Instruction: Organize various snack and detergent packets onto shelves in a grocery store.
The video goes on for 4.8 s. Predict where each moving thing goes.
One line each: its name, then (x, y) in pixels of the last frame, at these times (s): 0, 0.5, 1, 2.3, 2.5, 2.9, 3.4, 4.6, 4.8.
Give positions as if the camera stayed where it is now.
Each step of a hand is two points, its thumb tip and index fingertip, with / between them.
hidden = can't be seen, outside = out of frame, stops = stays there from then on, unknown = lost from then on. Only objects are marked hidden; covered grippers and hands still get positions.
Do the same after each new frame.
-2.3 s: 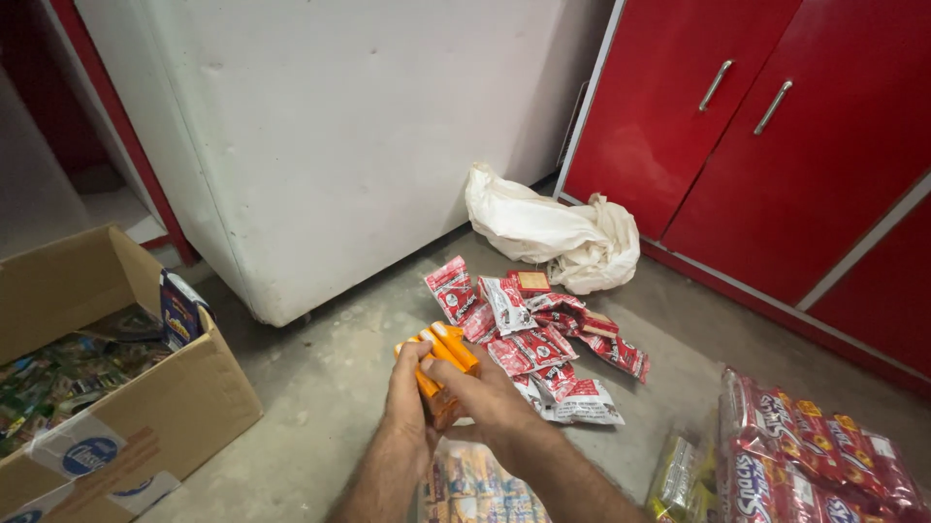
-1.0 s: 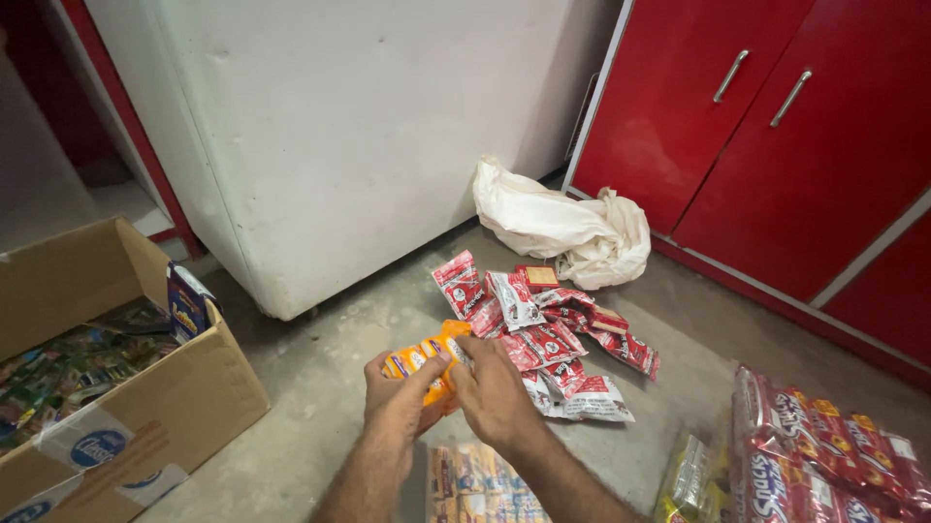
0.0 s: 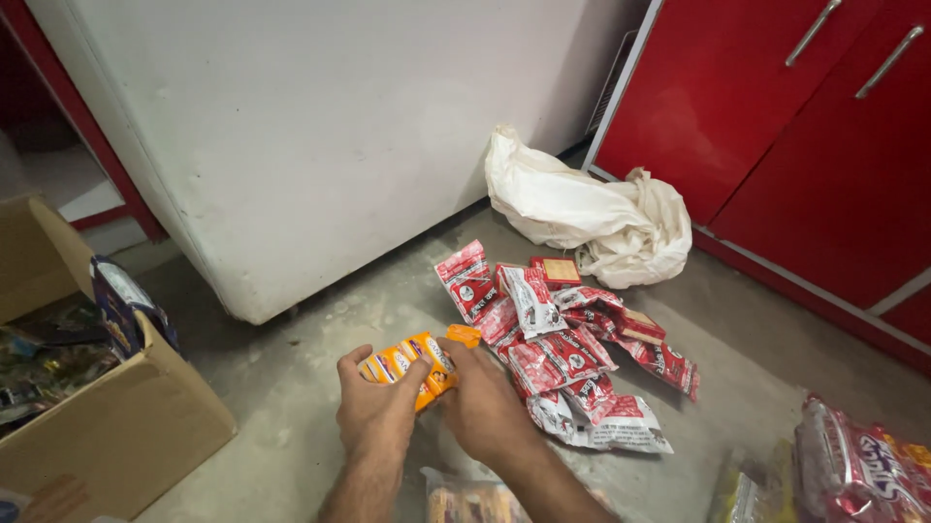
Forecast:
bunch of orange soap packs: (410, 368) (406, 368) (410, 370) (451, 361) (456, 373) (444, 370) (439, 386) (453, 371) (447, 372)
orange soap multipack: (464, 336) (464, 336) (467, 343) hidden hidden hidden hidden hidden (486, 357)
left hand: (426, 361)/(363, 352) (425, 364)/(369, 355) (427, 366)/(372, 355) (448, 374)/(394, 376) (455, 385)/(406, 386) (430, 370)/(407, 378) (401, 352)/(410, 348) (430, 343)/(417, 357) (421, 343)/(417, 354)
right hand: (448, 392)/(443, 341) (455, 391)/(441, 344) (465, 387)/(455, 356) (458, 375)/(507, 335) (459, 379)/(510, 341) (445, 366)/(431, 382) (413, 405)/(429, 360) (422, 422)/(460, 351) (440, 416)/(451, 360)

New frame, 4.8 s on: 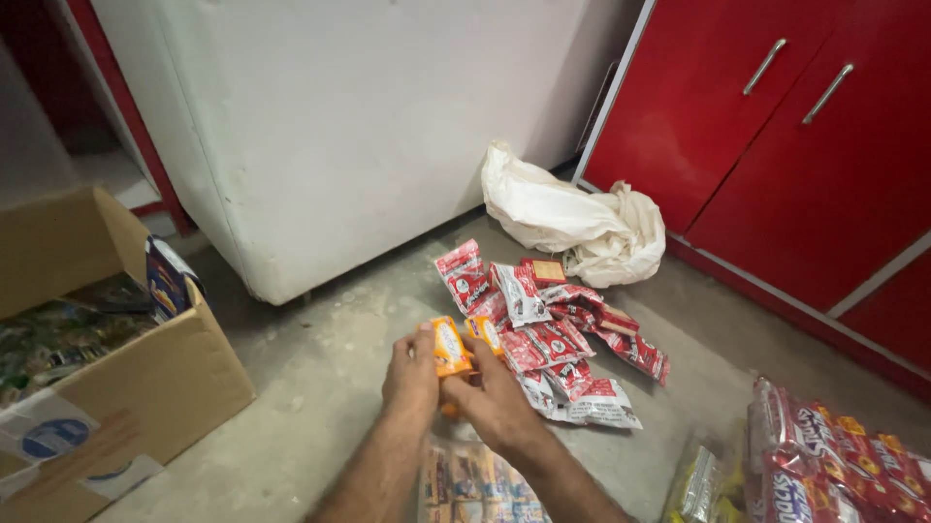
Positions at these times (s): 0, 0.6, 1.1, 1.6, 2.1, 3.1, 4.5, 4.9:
bunch of orange soap packs: (449, 352) (447, 367) (443, 371) (447, 355) (462, 344) (510, 219) outside hidden
left hand: (427, 326)/(421, 340) (421, 341)/(417, 348) (412, 334)/(412, 347) (415, 322)/(378, 327) (443, 322)/(429, 317) (488, 189)/(471, 212) outside outside
right hand: (444, 383)/(454, 340) (436, 417)/(453, 357) (445, 414)/(468, 368) (470, 353)/(486, 336) (501, 322)/(477, 327) (554, 192)/(541, 209) unknown

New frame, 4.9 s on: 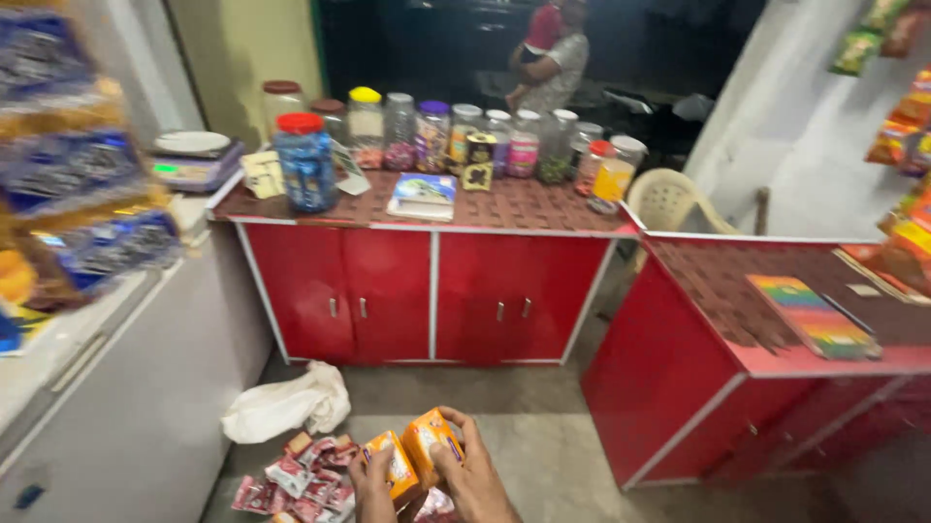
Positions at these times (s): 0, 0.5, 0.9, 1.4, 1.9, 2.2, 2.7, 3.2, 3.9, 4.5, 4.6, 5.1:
bunch of orange soap packs: (412, 453) (589, 453) (775, 485) outside outside outside outside outside outside outside outside outside
left hand: (385, 450)/(375, 446) (540, 435)/(541, 433) (707, 456)/(707, 455) outside outside outside outside outside outside outside outside outside
right hand: (439, 448)/(443, 415) (614, 480)/(624, 429) (801, 509)/(816, 463) outside outside outside outside outside outside outside outside outside

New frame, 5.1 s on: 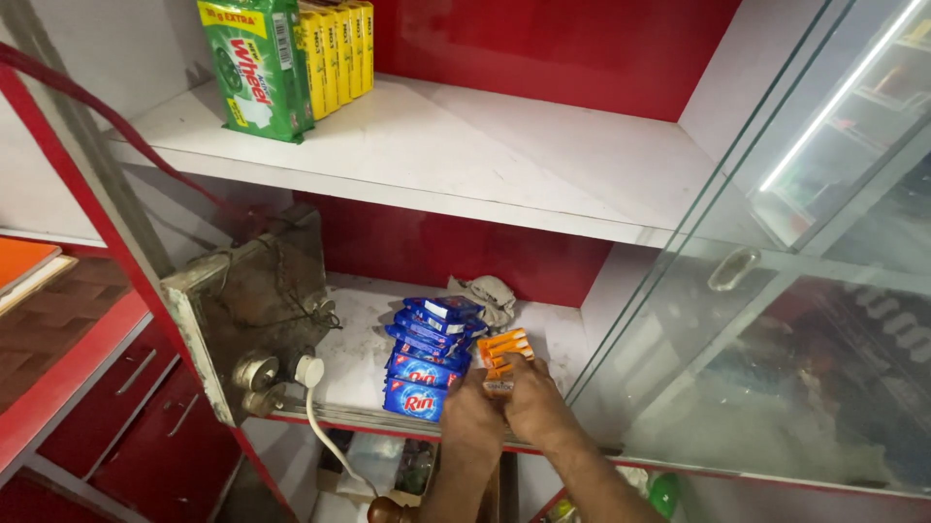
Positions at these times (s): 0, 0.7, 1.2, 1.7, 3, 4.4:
bunch of orange soap packs: (503, 357) (514, 389) (514, 389) (514, 389) hidden hidden
left hand: (491, 395)/(483, 370) (463, 442)/(457, 407) outside/(426, 510) outside unknown
right hand: (499, 397)/(509, 354) (491, 469)/(501, 390) outside/(472, 511) outside unknown

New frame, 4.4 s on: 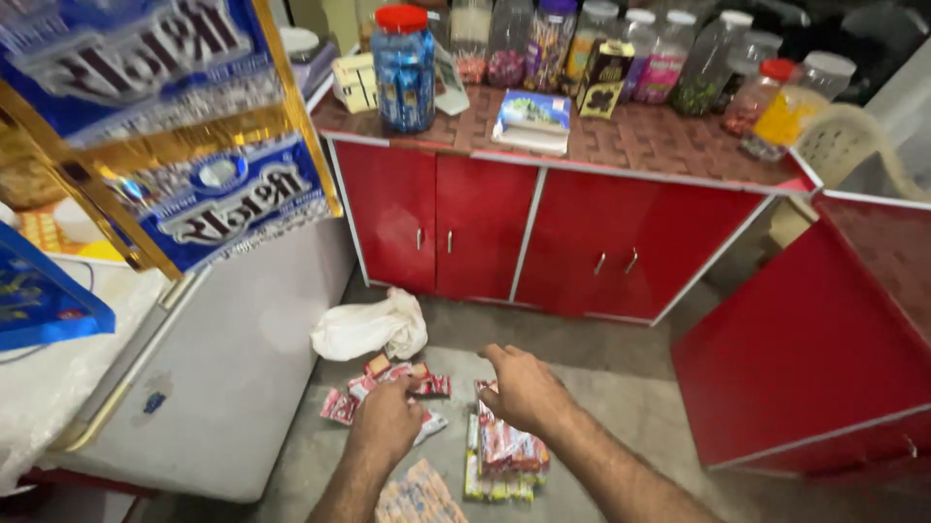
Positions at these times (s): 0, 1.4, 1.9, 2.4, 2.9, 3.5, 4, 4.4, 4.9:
orange soap multipack: (371, 422) (371, 422) (367, 438) (365, 431) (369, 428) (382, 418) (397, 412) (412, 404) (427, 367)
left hand: (416, 405)/(415, 386) (398, 442)/(387, 427) (380, 451)/(359, 428) (377, 441)/(370, 429) (380, 438)/(365, 427) (400, 426)/(379, 401) (385, 405)/(396, 400) (398, 392)/(413, 399) (403, 371)/(419, 373)
right hand: (487, 395)/(486, 355) (416, 443)/(407, 414) (386, 452)/(375, 425) (387, 457)/(375, 434) (391, 448)/(376, 427) (384, 420)/(394, 412) (411, 402)/(408, 401) (413, 416)/(418, 394) (426, 389)/(430, 364)

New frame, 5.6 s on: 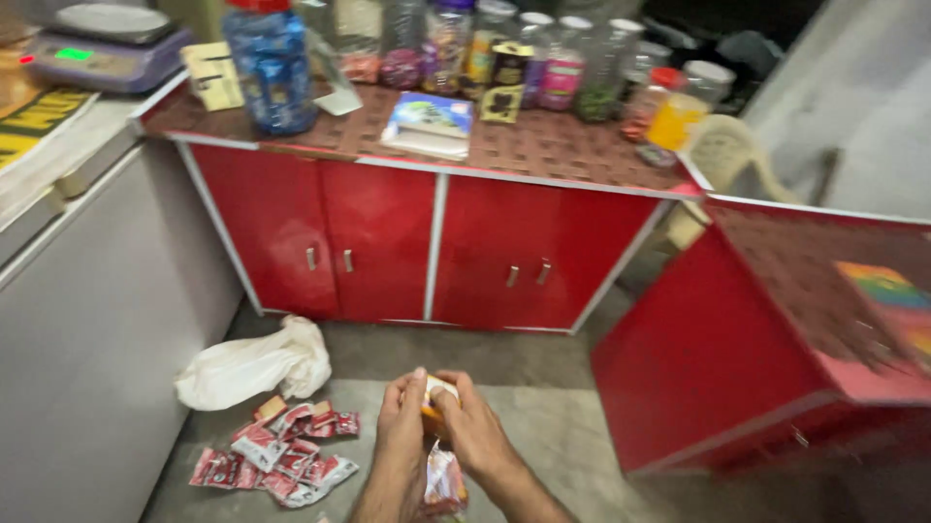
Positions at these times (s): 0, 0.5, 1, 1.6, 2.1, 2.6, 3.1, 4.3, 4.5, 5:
orange soap multipack: (438, 398) (555, 437) (810, 496) outside outside outside outside outside outside outside
left hand: (415, 373)/(425, 373) (531, 401)/(538, 405) (791, 448)/(788, 462) outside outside outside outside outside outside outside
right hand: (439, 393)/(438, 377) (570, 430)/(579, 407) (840, 503)/(850, 473) outside outside outside outside outside outside outside

